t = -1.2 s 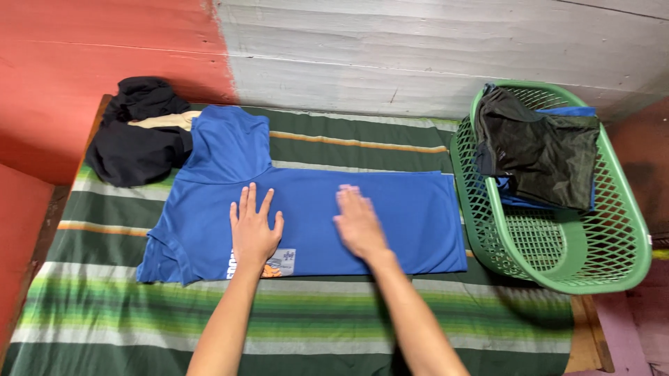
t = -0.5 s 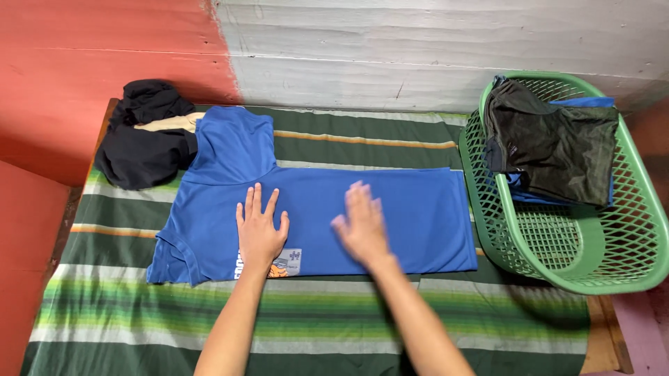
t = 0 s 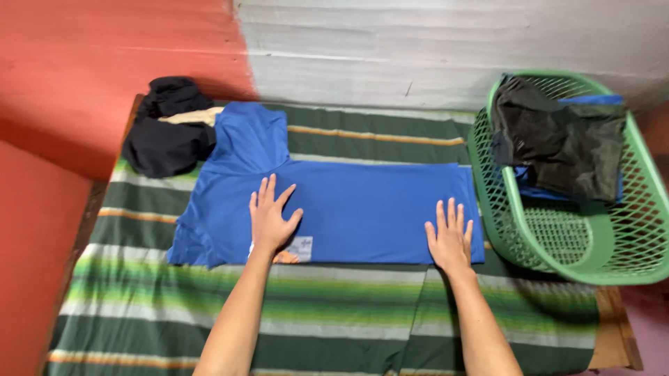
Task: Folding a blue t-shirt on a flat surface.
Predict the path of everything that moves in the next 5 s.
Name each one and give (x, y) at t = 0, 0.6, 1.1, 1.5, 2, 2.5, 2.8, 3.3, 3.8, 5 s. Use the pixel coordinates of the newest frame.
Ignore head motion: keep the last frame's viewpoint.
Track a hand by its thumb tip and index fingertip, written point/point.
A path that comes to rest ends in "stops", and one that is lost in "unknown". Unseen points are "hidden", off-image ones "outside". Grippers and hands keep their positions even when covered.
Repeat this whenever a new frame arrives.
left hand: (300, 212)/(293, 186) (330, 234)/(324, 204) (247, 207)/(225, 188) (280, 210)/(268, 183) (272, 201)/(262, 179) (249, 169)/(238, 155) (269, 181)/(272, 148) (269, 140)/(262, 113) (283, 156)/(269, 122) (244, 194)/(227, 171)
right hand: (425, 225)/(440, 201) (368, 221)/(368, 196) (368, 221)/(368, 197) (368, 222)/(368, 197) (368, 221)/(368, 196) (367, 221)/(368, 196) (364, 202)/(368, 191) stops

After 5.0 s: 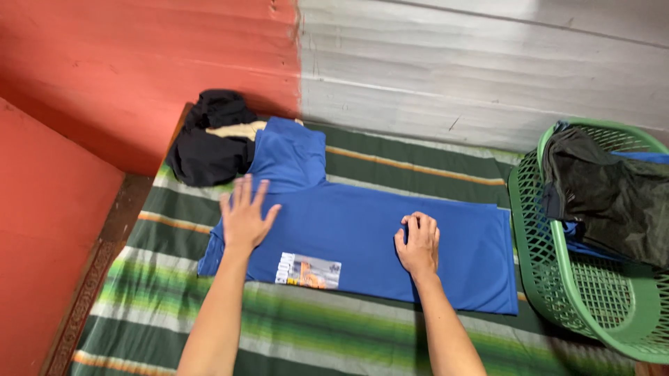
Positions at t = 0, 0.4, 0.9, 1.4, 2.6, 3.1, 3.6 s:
left hand: (277, 206)/(264, 180) (313, 215)/(307, 186) (332, 212)/(320, 181) (333, 202)/(325, 171) (299, 234)/(292, 205) (271, 227)/(262, 202) (322, 241)/(311, 211)
right hand: (400, 231)/(405, 222) (401, 232)/(406, 223) (401, 233)/(404, 224) (400, 232)/(404, 222) (397, 252)/(407, 227) (427, 267)/(441, 242) (395, 264)/(403, 235)

